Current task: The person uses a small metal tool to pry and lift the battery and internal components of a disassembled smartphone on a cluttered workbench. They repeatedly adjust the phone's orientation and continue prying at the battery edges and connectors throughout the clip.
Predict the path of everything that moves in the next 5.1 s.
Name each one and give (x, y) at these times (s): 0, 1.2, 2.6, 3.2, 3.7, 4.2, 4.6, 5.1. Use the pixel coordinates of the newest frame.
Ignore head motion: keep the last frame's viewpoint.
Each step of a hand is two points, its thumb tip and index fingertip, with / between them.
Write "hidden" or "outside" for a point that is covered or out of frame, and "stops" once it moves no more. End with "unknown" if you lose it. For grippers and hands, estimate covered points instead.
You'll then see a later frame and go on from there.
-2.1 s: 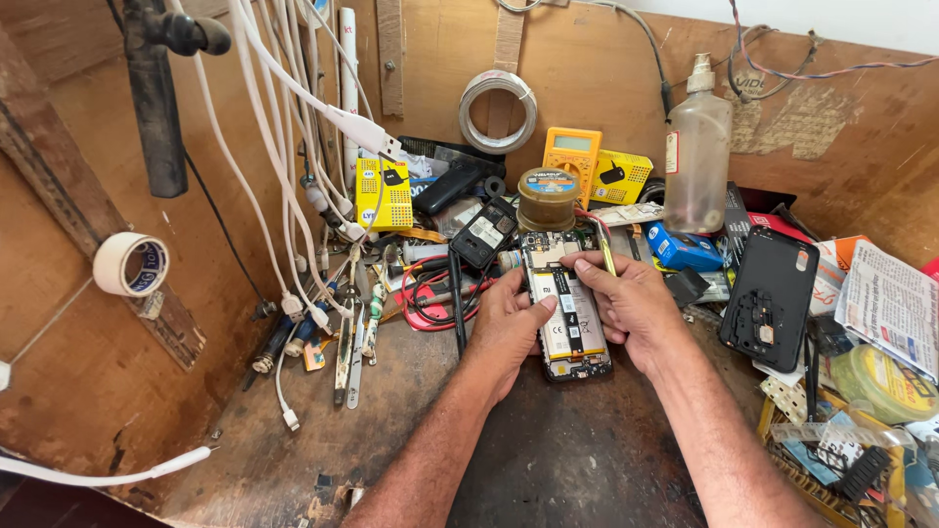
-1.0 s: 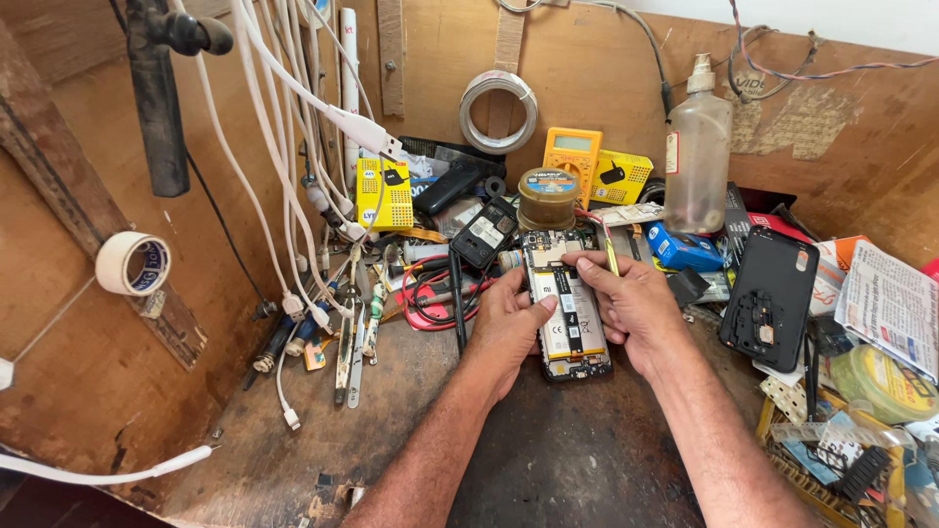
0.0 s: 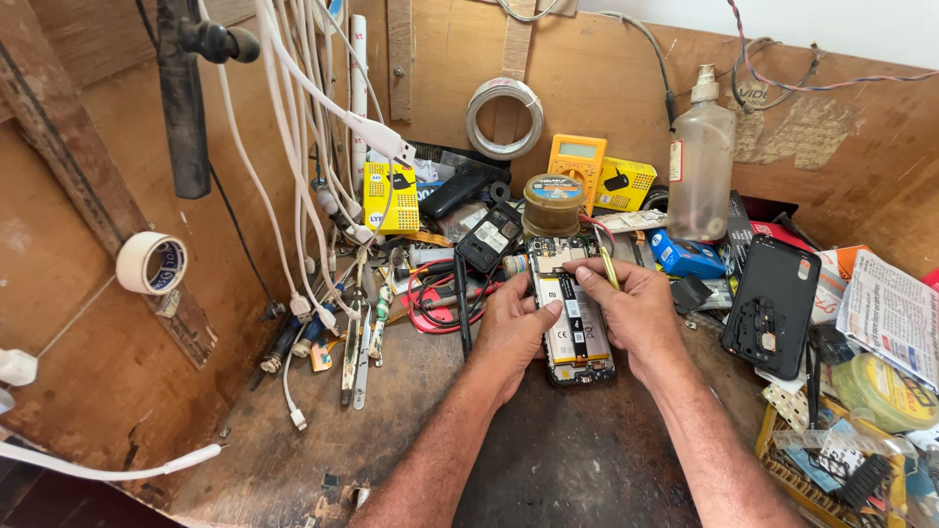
disassembled smartphone: (571, 311) (565, 304) (547, 289) (546, 287) (529, 278) (526, 297) (553, 323) (546, 307)
small yellow metal screwdriver: (609, 264) (601, 250) (611, 323) (640, 261) (635, 289) (641, 308) (640, 316) (640, 316)
black flex ribbon cable with white label: (574, 314) (568, 307) (580, 343) (567, 320) (544, 298) (530, 320) (566, 325) (570, 310)
left hand: (559, 302)/(559, 274) (553, 297)/(553, 272) (535, 287)/(531, 260) (536, 286)/(531, 258) (515, 266)/(510, 250) (510, 262)/(504, 256) (537, 288)/(506, 265) (527, 276)/(505, 262)
right hand: (580, 272)/(569, 267) (577, 263)/(566, 263) (600, 360)/(588, 349) (621, 291)/(605, 292) (613, 289)/(625, 291) (624, 308)/(637, 294) (620, 282)/(639, 244) (550, 368)/(587, 277)

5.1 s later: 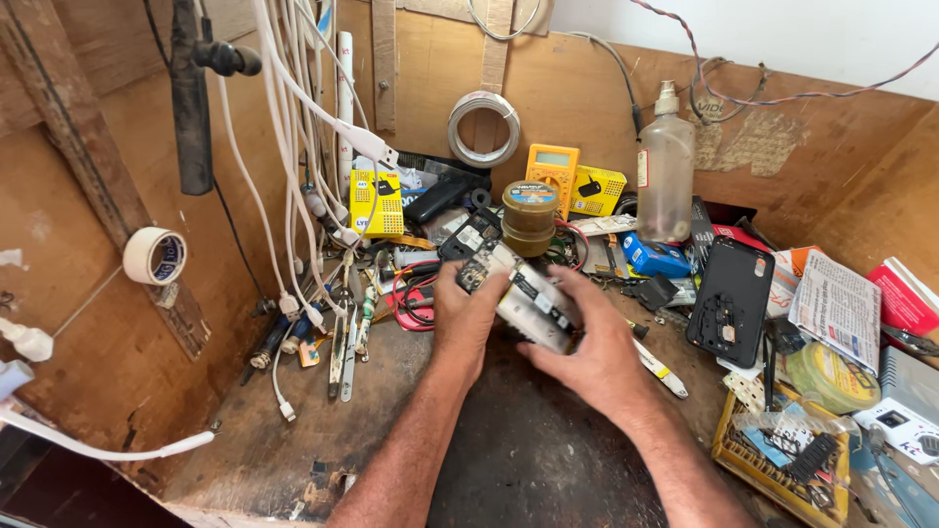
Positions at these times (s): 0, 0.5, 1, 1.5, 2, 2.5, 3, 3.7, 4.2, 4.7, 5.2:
disassembled smartphone: (521, 298) (569, 343) (560, 346) (553, 348) (556, 342) (540, 332) (552, 335) (561, 339) (568, 338) (573, 336) (580, 334)
black flex ribbon cable with white label: (541, 301) (582, 344) (575, 346) (562, 345) (561, 336) (539, 329) (558, 329) (567, 333) (571, 331) (592, 335) (639, 323)
left hand: (503, 271)/(484, 258) (503, 305)/(496, 286) (486, 295)/(491, 280) (488, 297)/(496, 273) (490, 285)/(494, 261) (486, 278)/(495, 256) (488, 278)/(500, 255) (494, 286)/(507, 265) (533, 302)/(559, 288) (586, 350)/(567, 322) (602, 338)/(578, 315)
right hand: (524, 352)/(556, 270) (579, 392)/(600, 298) (569, 390)/(588, 300) (570, 392)/(568, 298) (565, 371)/(570, 301) (522, 386)/(517, 343) (544, 351)/(553, 310) (554, 369)/(563, 316) (561, 372)/(573, 310) (616, 351)/(616, 291) (650, 332)/(638, 305)

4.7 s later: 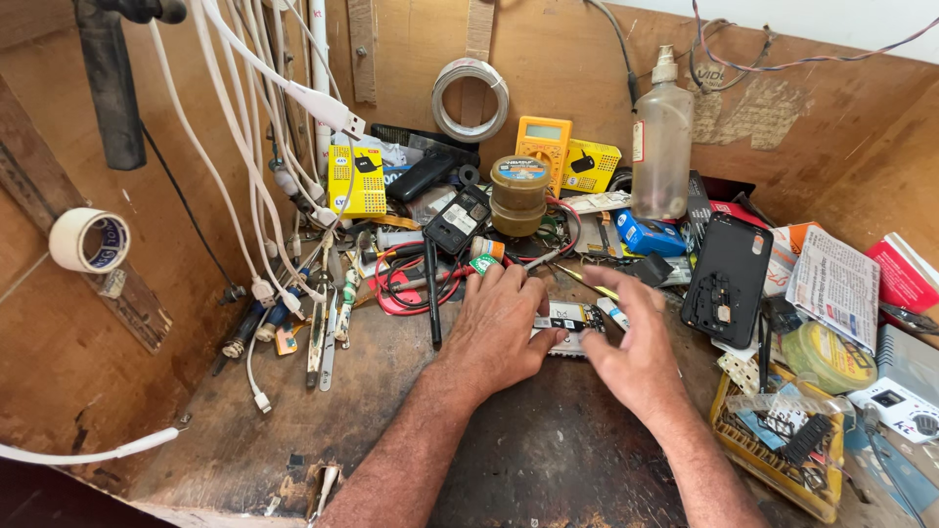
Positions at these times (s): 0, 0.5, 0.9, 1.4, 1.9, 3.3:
black flex ribbon cable with white label: (566, 324) (616, 310) (617, 310) (643, 313) (637, 306) hidden
left hand: (558, 339)/(540, 311) (574, 328)/(550, 304) (570, 338)/(594, 297) (563, 346)/(599, 297) (563, 342)/(597, 292) (561, 340)/(578, 282)
right hand: (591, 340)/(591, 278) (626, 320)/(615, 292) (637, 319)/(627, 292) (679, 314)/(703, 279) (650, 315)/(640, 295) (698, 280)/(709, 270)

